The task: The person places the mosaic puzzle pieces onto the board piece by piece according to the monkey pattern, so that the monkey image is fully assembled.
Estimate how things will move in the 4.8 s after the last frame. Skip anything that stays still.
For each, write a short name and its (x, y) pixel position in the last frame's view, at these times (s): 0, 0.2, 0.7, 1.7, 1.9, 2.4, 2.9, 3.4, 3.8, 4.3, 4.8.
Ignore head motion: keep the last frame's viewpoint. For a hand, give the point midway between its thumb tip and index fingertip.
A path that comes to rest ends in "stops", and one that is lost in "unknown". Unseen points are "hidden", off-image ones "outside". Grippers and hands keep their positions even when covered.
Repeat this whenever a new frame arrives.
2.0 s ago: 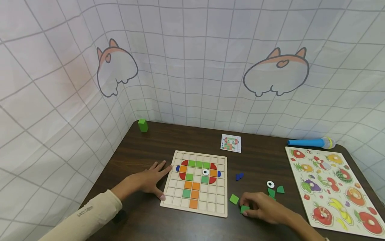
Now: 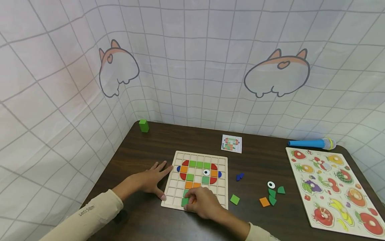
green quarter-circle tile: (281, 190) (281, 190) (281, 190) (281, 190) (281, 190) (281, 190) (281, 189) (282, 189) (283, 191) (267, 182) (229, 176)
right hand: (185, 200) (185, 200) (186, 201) (187, 198) (194, 192) (250, 182) (276, 185) (276, 186) (276, 189) (260, 182) (224, 175)

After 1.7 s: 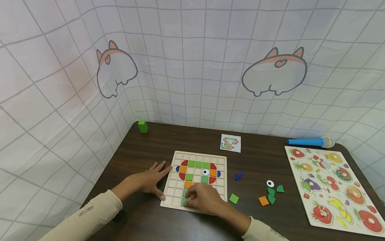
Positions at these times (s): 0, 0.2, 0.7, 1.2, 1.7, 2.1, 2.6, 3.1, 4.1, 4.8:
green quarter-circle tile: (280, 189) (280, 189) (280, 188) (280, 188) (281, 188) (282, 189) (266, 181) (228, 175) (182, 182) (180, 185)
right hand: (186, 197) (193, 192) (249, 181) (275, 184) (275, 185) (275, 188) (259, 181) (223, 175) (180, 181) (180, 182)

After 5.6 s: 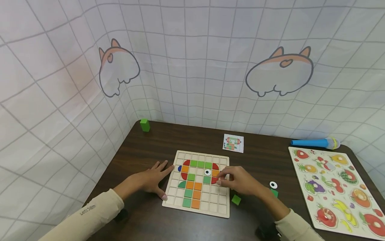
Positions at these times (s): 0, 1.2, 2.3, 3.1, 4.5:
light green square tile: (236, 199) (236, 199) (236, 199) (236, 199) (210, 192)
right hand: (215, 179) (232, 194) (232, 195) (232, 196) (207, 190)

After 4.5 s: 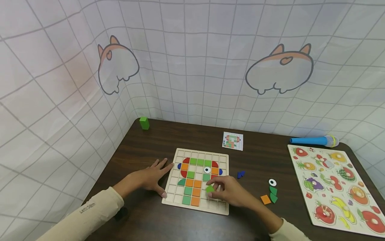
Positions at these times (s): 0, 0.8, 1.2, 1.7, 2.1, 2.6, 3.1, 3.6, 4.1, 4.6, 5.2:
light green square tile: (210, 189) (181, 189) stops
orange square tile: (265, 199) (265, 199) (265, 199) (265, 199) (265, 199) (265, 199) (264, 199) (264, 199) (264, 200) (267, 202) (225, 190)
right hand: (206, 188) (180, 187) (179, 187) (180, 187) (187, 185) (236, 188) (258, 195) (258, 197) (258, 199) (256, 198) (218, 190)

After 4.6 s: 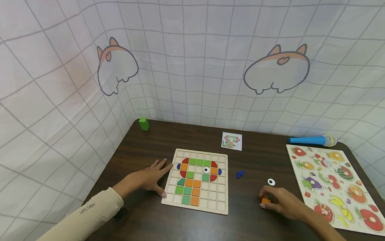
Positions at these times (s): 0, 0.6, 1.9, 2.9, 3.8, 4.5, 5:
orange square tile: (266, 201) (224, 190) (177, 198) stops
right hand: (255, 198) (217, 190) (176, 197) (246, 174) (265, 178) stops

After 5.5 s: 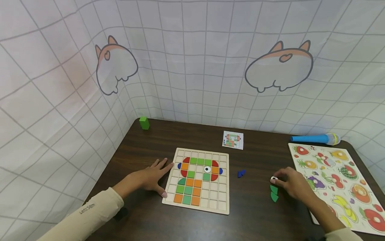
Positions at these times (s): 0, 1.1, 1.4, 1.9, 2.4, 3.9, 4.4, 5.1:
round white eye piece: (274, 179) (273, 178) (270, 175) (233, 165) (204, 165) (192, 167) stops
right hand: (268, 177) (267, 176) (262, 171) (227, 164) (201, 163) (191, 165) (193, 163) (254, 177)

